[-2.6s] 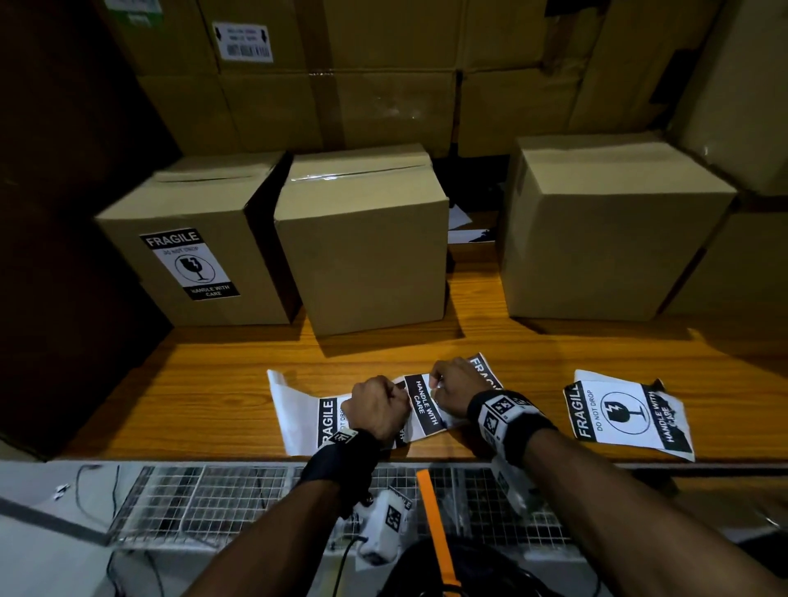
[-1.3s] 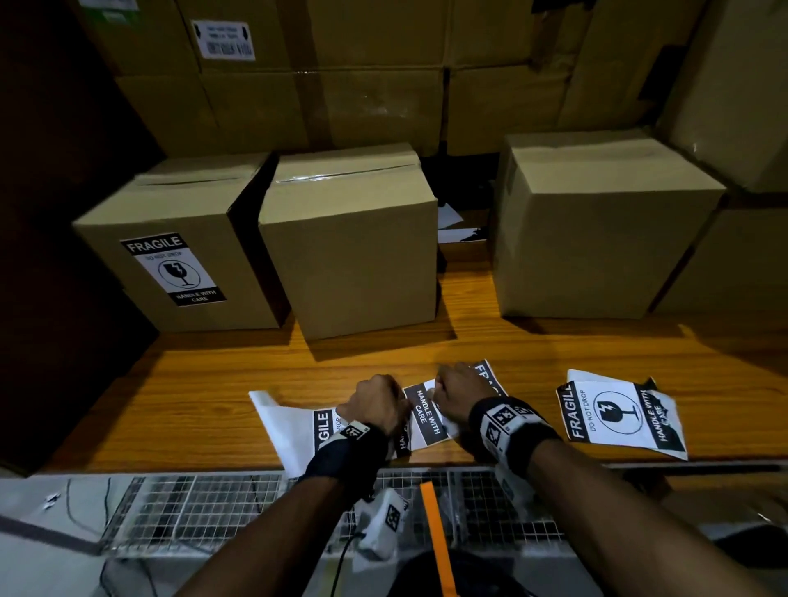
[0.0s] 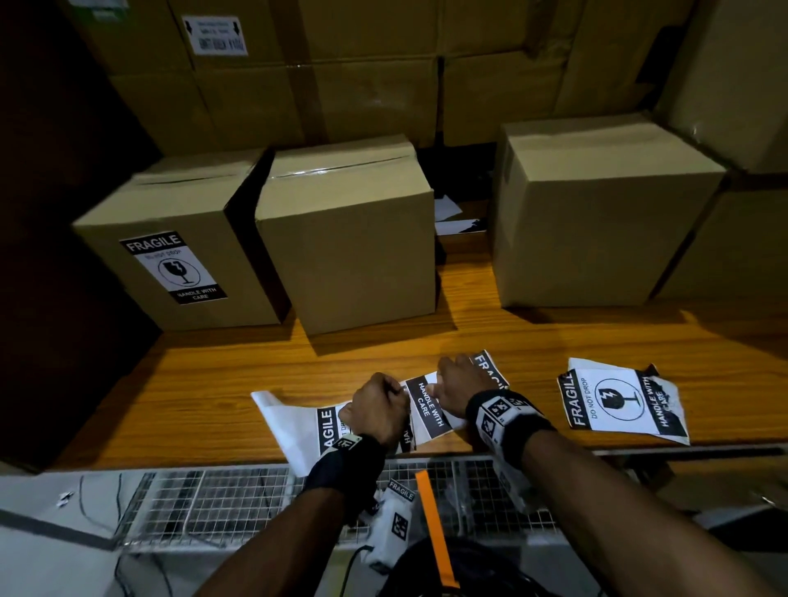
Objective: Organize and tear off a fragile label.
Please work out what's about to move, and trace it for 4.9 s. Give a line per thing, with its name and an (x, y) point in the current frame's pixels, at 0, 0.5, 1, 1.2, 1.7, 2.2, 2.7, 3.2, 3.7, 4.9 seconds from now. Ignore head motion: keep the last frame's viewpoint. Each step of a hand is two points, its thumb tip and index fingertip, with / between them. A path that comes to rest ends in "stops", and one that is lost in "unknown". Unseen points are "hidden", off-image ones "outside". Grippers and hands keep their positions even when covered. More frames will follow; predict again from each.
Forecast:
left hand: (396, 389)/(396, 388) (392, 418)/(417, 397) (399, 401)/(420, 380) (381, 406)/(414, 392) (402, 393)/(415, 387) (401, 390)/(412, 392) (399, 389)/(404, 391) (397, 401)/(401, 385) (393, 401)/(407, 376) (388, 461)/(416, 435)
right hand: (428, 384)/(440, 370) (430, 384)/(442, 376) (435, 383)/(443, 376) (433, 383)/(442, 376) (436, 392)/(439, 379) (434, 385)/(440, 378) (434, 388)/(441, 380) (431, 384)/(443, 375) (433, 381)/(443, 376) (430, 424)/(441, 403)

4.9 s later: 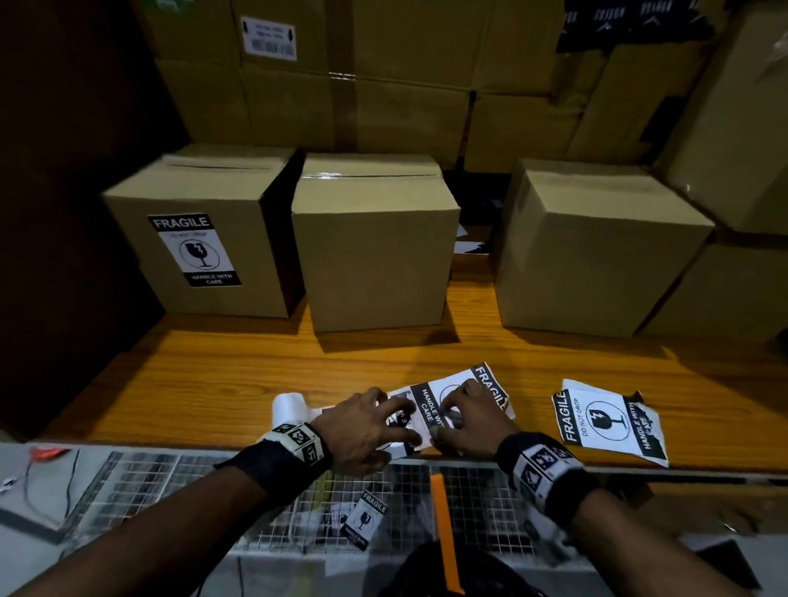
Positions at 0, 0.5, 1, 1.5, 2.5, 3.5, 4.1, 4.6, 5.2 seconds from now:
strip of fragile labels: (396, 418) (392, 419) (394, 414) (391, 420) (380, 429) (381, 421) (381, 407) (381, 409) (430, 405)
left hand: (391, 458)/(420, 436) (382, 465)/(411, 436) (397, 454)/(414, 416) (387, 471)/(405, 406) (392, 433)/(403, 404) (379, 432)/(395, 408) (408, 420)/(413, 401) (449, 486)/(451, 405) (509, 468)/(505, 400)
right hand: (432, 427)/(442, 409) (433, 432)/(441, 407) (437, 418)/(442, 413) (446, 415)/(445, 413) (408, 390)/(424, 392) (431, 385)/(426, 389) (523, 401)/(514, 397) (592, 390)/(586, 386) (634, 432)/(648, 419)

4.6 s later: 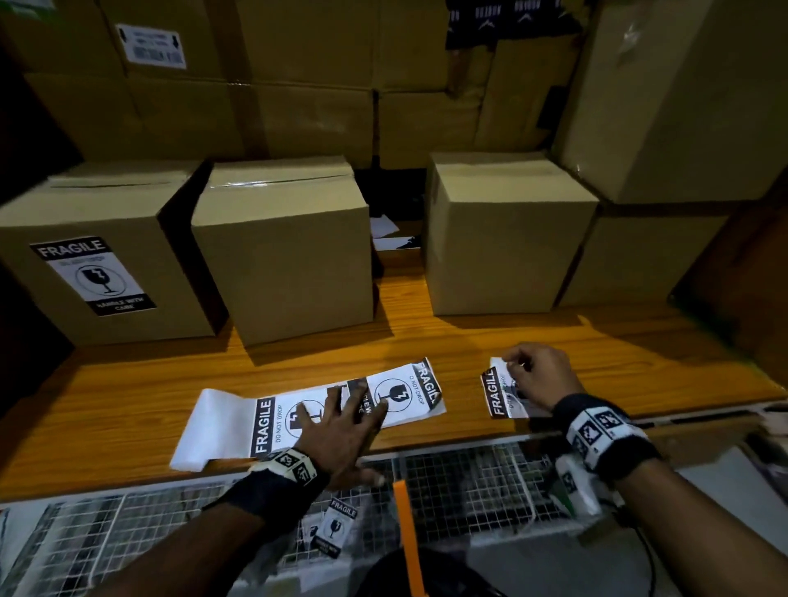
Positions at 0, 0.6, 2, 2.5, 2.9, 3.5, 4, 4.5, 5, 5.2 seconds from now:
strip of fragile labels: (318, 414) (364, 402) (355, 409) stops
single torn fragile label: (523, 389) (526, 390) (488, 393) (425, 426) (384, 426) (406, 379) (385, 373) (327, 342) (312, 345) (310, 343)
left hand: (388, 478)/(386, 399) (445, 450)/(437, 385) (435, 341)/(442, 368) (396, 397)/(382, 416) (377, 389)/(364, 417) (403, 347)/(397, 367) (373, 326)/(372, 344) (324, 324)/(315, 337) (306, 347)/(292, 331) (301, 346)/(286, 336)
right hand: (512, 364)/(507, 361) (556, 397)/(567, 383) (517, 346)/(520, 348) (465, 382)/(473, 365) (401, 462)/(412, 439) (410, 376)/(418, 373) (386, 363)/(384, 354) (333, 329)/(335, 322) (303, 336)/(300, 346) (300, 336)/(298, 345)

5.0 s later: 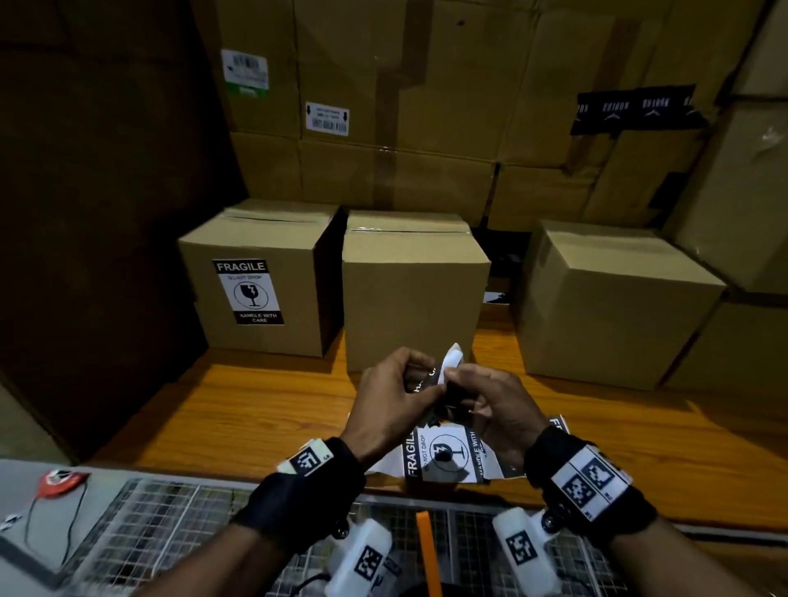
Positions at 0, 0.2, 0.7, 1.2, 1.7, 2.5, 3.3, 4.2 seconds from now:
single torn fragile label: (445, 382) (443, 380) (439, 372) (436, 366) (428, 370) (416, 391) (420, 368) (441, 384)
left hand: (443, 383)/(431, 366) (439, 381)/(426, 370) (434, 376)/(437, 365) (432, 376)/(437, 361) (425, 342)/(421, 360) (415, 354)/(415, 375) (408, 327)/(409, 347) (377, 315)/(405, 325)
right hand: (446, 372)/(440, 381) (442, 372)/(436, 380) (450, 370)/(444, 370) (452, 370)/(447, 372) (430, 382)/(428, 369) (426, 378)/(420, 377) (454, 361)/(458, 363) (496, 371)/(481, 374)

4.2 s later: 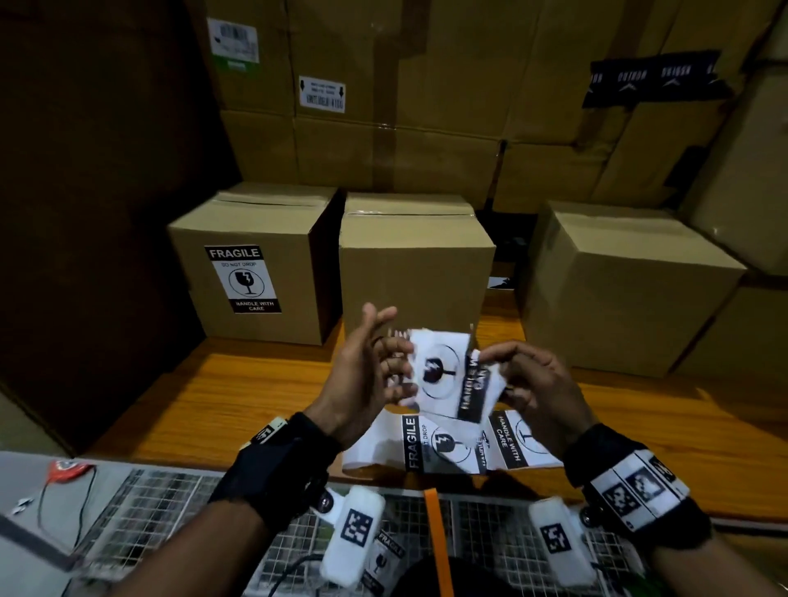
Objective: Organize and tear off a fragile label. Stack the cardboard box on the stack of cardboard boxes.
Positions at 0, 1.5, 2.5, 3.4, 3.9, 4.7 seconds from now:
strip of fragile labels: (452, 444) (485, 440) (624, 456) stops
single torn fragile label: (443, 373) (734, 451) stops
plain taped cardboard box: (415, 277) (415, 277) (427, 277) (469, 213) (696, 135) outside
left hand: (375, 304)/(405, 314) (444, 450)/(425, 406) (385, 302)/(361, 235) (403, 226)/(398, 157) (589, 132)/(614, 35) (649, 238)/(679, 156)
right hand: (501, 361)/(485, 365) (517, 406)/(516, 400) (473, 309)/(477, 245) (520, 224)/(539, 170) (761, 133)/outside (750, 227)/(777, 177)

